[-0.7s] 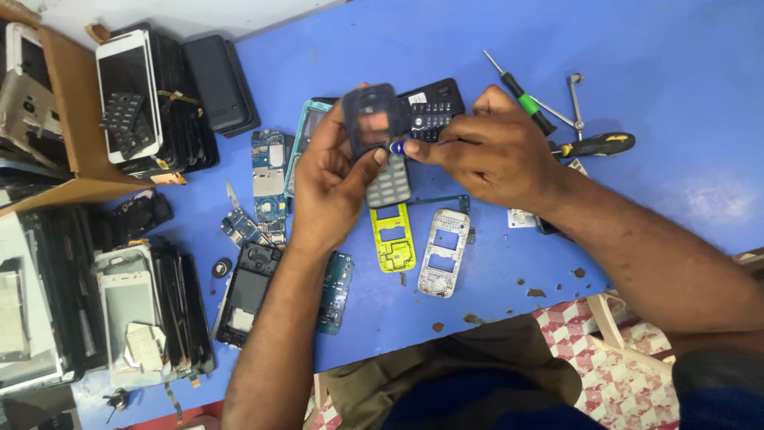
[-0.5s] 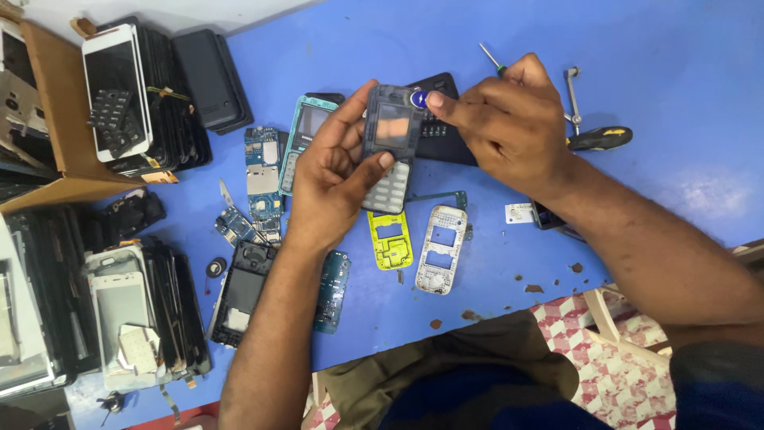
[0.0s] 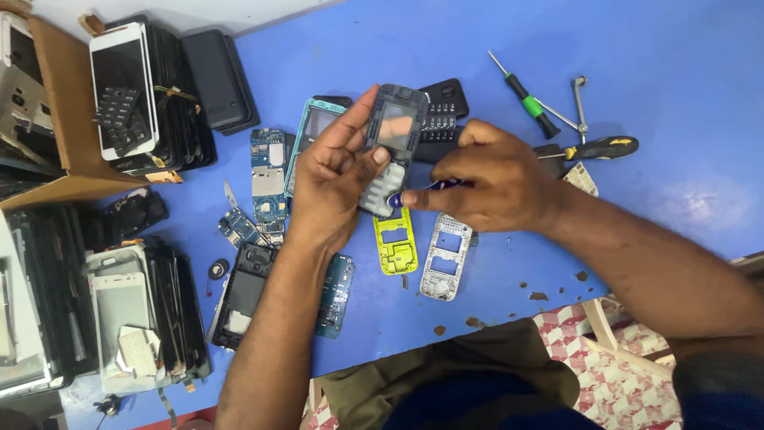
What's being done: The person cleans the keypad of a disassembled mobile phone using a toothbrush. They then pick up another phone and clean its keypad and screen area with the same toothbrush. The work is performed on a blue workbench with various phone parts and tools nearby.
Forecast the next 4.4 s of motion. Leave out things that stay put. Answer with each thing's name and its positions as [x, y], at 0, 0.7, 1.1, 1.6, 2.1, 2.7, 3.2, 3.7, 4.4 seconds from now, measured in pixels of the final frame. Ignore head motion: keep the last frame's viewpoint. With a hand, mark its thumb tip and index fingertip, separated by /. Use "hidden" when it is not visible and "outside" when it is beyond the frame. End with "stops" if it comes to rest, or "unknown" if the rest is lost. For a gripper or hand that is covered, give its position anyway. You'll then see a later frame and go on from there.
dark phone front housing with keypad: [392, 150] [397, 150] [399, 144] [390, 135] [383, 132] [403, 142] [405, 148] [413, 146] [393, 136]
blue toothbrush: [442, 186] [431, 189] [446, 161] [430, 191] [445, 169] [462, 140] [467, 97] [441, 147] [435, 126]
left hand: [387, 153]/[376, 88] [388, 152]/[384, 91] [390, 148]/[381, 97] [383, 141]/[362, 92] [378, 138]/[357, 90] [398, 146]/[383, 102] [403, 157]/[390, 108] [405, 162]/[379, 106] [391, 149]/[378, 106]
right hand: [424, 182]/[429, 173] [428, 190]/[433, 187] [425, 182]/[424, 176] [428, 205]/[418, 203] [430, 192]/[418, 195] [454, 137]/[445, 142] [458, 119]/[432, 117] [452, 131]/[420, 134] [453, 133]/[422, 133]

